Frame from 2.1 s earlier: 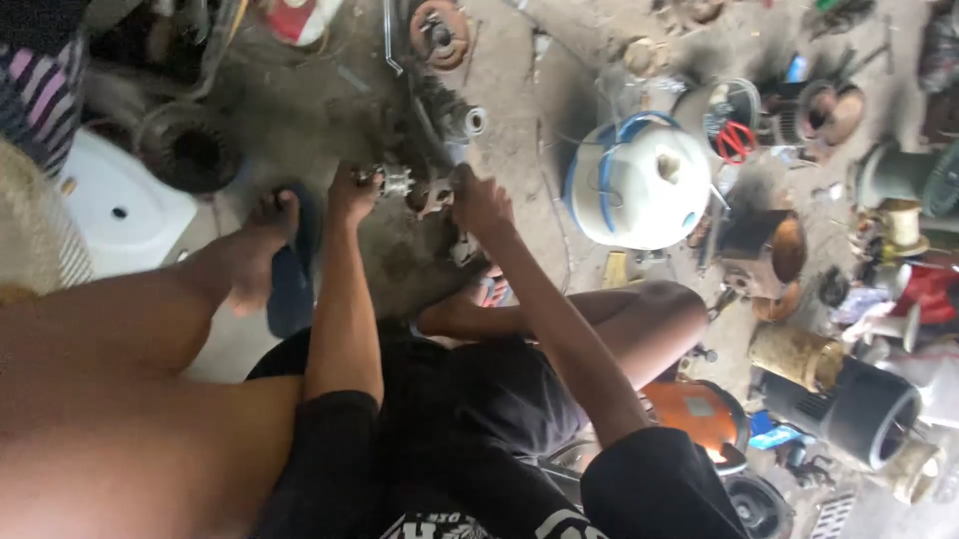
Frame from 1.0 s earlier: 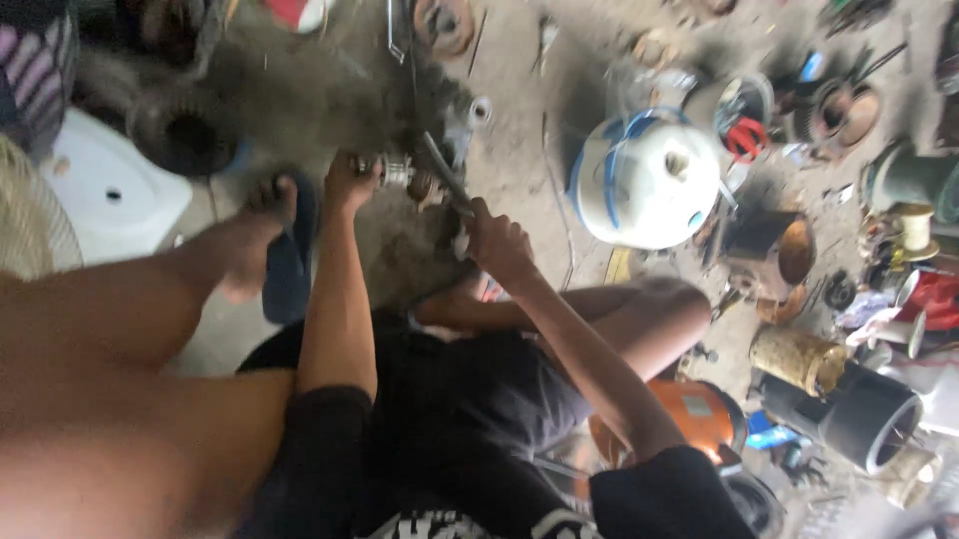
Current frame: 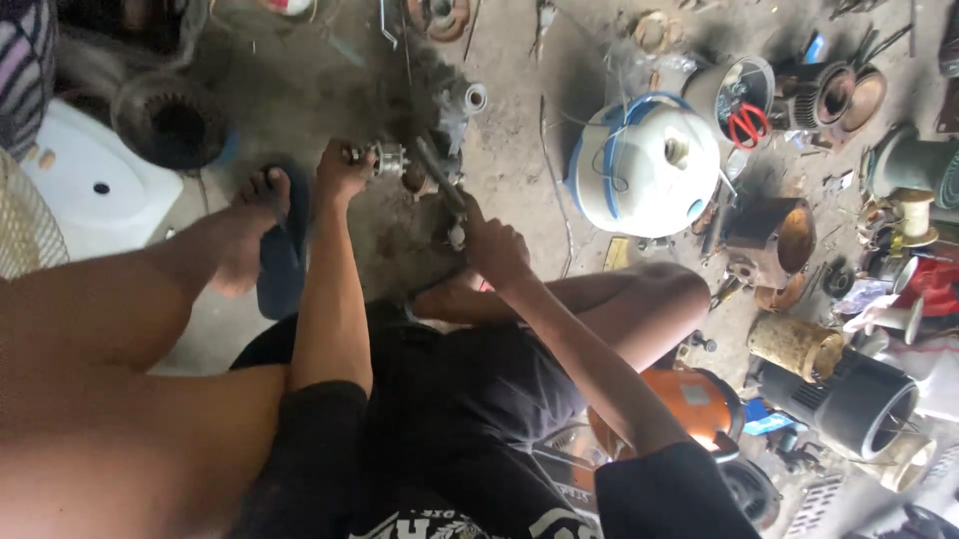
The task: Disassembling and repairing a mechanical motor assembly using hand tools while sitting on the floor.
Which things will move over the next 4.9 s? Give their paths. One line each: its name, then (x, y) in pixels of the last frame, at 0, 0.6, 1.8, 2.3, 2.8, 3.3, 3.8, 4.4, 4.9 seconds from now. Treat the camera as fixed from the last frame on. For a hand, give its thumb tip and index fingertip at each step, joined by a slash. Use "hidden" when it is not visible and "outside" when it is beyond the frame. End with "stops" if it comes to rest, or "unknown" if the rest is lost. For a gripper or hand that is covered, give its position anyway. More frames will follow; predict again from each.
wire brush with yellow-marked handle: (445, 184) (441, 172) (441, 185) (441, 168) (435, 176) (443, 168) (437, 165) (432, 182) (430, 184)
right hand: (467, 229)/(471, 209) (480, 216)/(478, 189) (462, 236)/(459, 206) (464, 218)/(454, 187) (460, 226)/(450, 198) (463, 217)/(454, 189) (462, 224)/(448, 190) (463, 236)/(447, 206) (456, 247)/(449, 220)

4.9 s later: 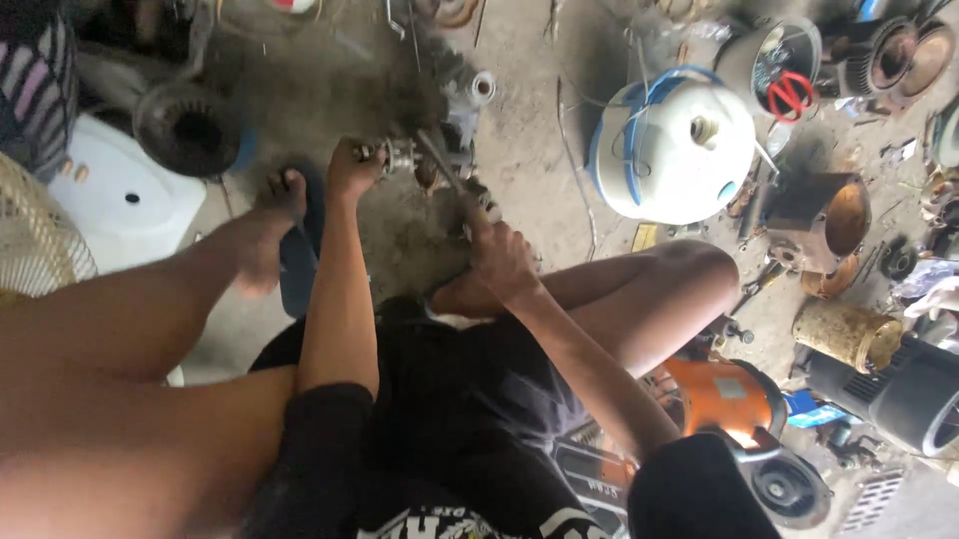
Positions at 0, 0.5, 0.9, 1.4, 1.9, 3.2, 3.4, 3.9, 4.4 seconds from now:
wire brush with yellow-marked handle: (453, 180) (456, 187) (439, 122) (447, 154) (437, 111) (461, 168) (447, 119) (455, 132) (449, 190)
right hand: (482, 242)/(473, 215) (491, 244)/(476, 210) (459, 167)/(445, 134) (475, 200)/(468, 182) (456, 145)/(443, 112) (475, 215)/(480, 197) (468, 165)/(460, 134) (471, 190)/(467, 166) (475, 248)/(470, 222)

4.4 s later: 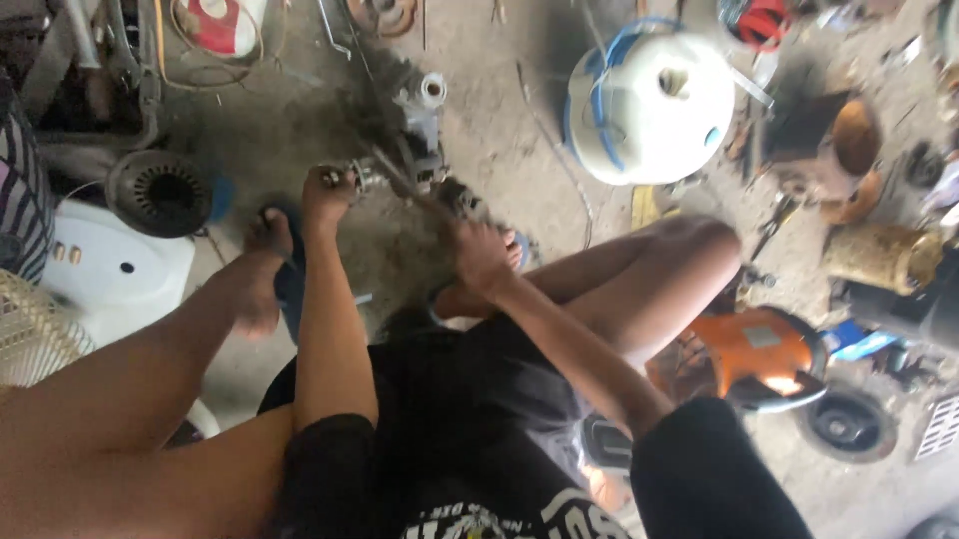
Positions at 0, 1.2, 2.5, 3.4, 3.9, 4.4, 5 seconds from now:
wire brush with yellow-marked handle: (421, 196) (402, 145) (431, 199) (436, 189) (468, 178) (457, 154) (461, 177)
right hand: (459, 246)/(449, 222) (446, 179)/(445, 174) (445, 256)/(446, 239) (442, 247)/(449, 220) (478, 216)/(478, 190) (462, 184)/(466, 162) (470, 212)/(475, 195)

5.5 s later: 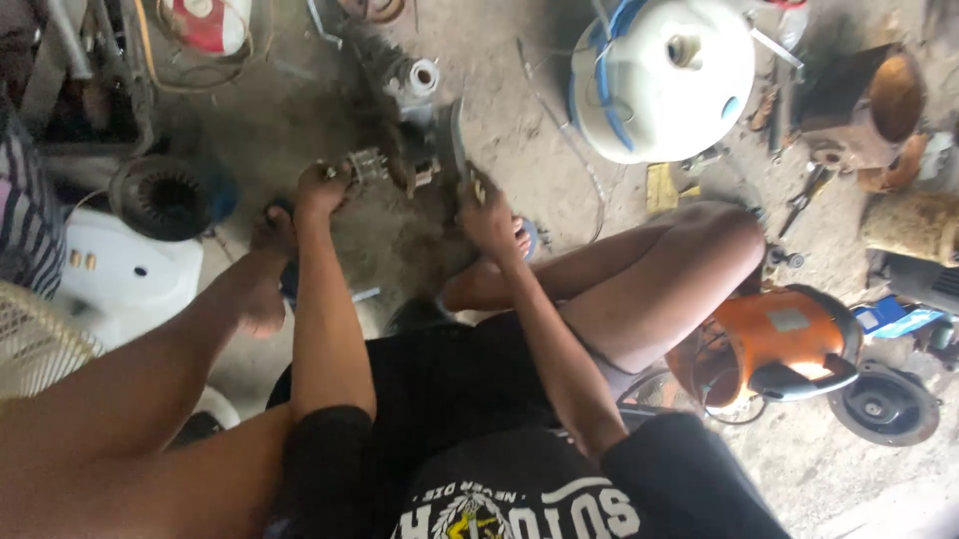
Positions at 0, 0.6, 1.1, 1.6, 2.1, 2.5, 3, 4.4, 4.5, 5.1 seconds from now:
wire brush with yellow-marked handle: (463, 160) (455, 124) (460, 168) (456, 168) (454, 171) (451, 166) (454, 127) (507, 165) (486, 175) (491, 170)
metal motor and pump assembly: (403, 153) (403, 151) (398, 152) (390, 157) (390, 146) (395, 141) (397, 118) (451, 108) (451, 108) (399, 108)
left hand: (338, 166)/(335, 174) (345, 164)/(337, 172) (336, 160)/(324, 167) (329, 160)/(319, 177) (323, 157)/(320, 165) (322, 149)/(318, 159) (342, 133)/(344, 158) (464, 62)/outside (445, 62)/outside (336, 94)/(296, 74)
right hand: (471, 201)/(469, 182) (450, 155)/(456, 131) (467, 202)/(471, 176) (468, 203)/(469, 174) (456, 201)/(467, 179) (443, 219)/(455, 194) (445, 178)/(463, 138) (505, 200)/(519, 178) (483, 211)/(492, 185) (487, 211)/(492, 179)

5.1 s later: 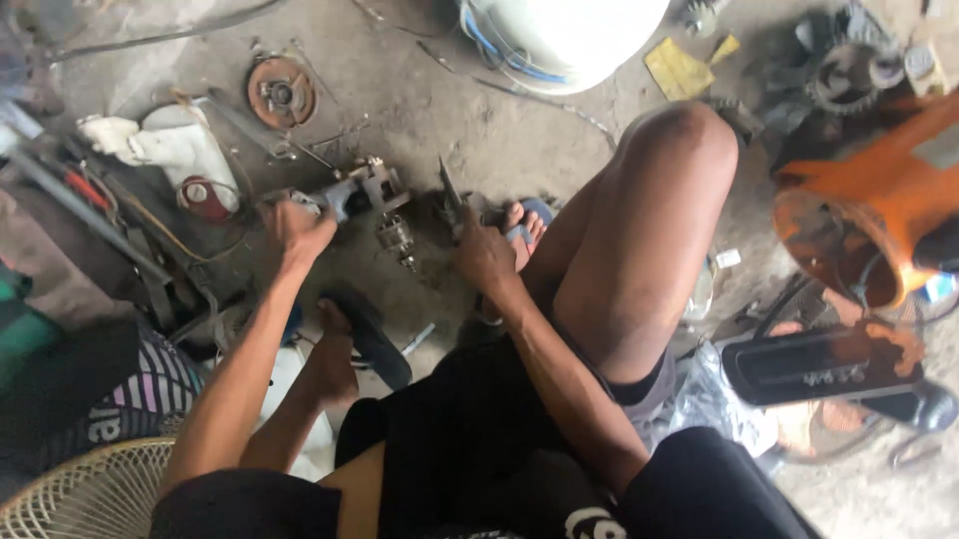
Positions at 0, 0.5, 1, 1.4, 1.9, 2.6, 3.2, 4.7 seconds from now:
wire brush with yellow-marked handle: (457, 207) (436, 177) (403, 222) (399, 221) (391, 213) (400, 210) (392, 202) (397, 194)
metal motor and pump assembly: (375, 195) (381, 208) (388, 212) (385, 196) (381, 211) (371, 227) (368, 214) (373, 210)
left hand: (327, 215)/(296, 220) (363, 292)/(359, 269) (398, 335)/(341, 302) (367, 253)/(378, 256) (380, 259)/(386, 265) (377, 260)/(383, 276) (377, 253)/(380, 268) (377, 248)/(384, 259)
right hand: (467, 245)/(467, 210) (453, 213)/(450, 183) (418, 247)/(416, 222) (414, 256)/(413, 233) (393, 235)/(403, 219) (416, 219)/(424, 210) (403, 217)/(401, 205) (407, 213)/(405, 197)

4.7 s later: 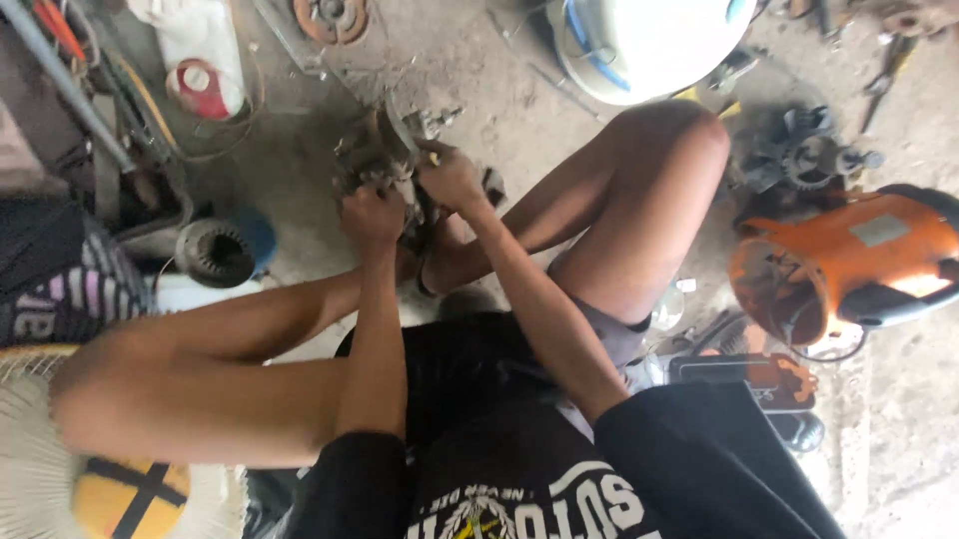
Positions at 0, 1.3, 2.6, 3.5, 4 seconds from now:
wire brush with yellow-marked handle: (409, 139) (396, 146) (374, 143) (356, 144) (388, 150)
metal motor and pump assembly: (384, 148) (375, 159) (359, 163) (361, 168) (364, 148)
left hand: (376, 191)/(383, 203) (344, 190)/(350, 195) (332, 190)/(352, 194) (351, 204)/(346, 188) (342, 184)/(348, 175)
right hand: (416, 162)/(415, 145) (405, 183)/(409, 164) (395, 180)/(387, 154) (389, 183)/(377, 157) (404, 186)/(433, 187)

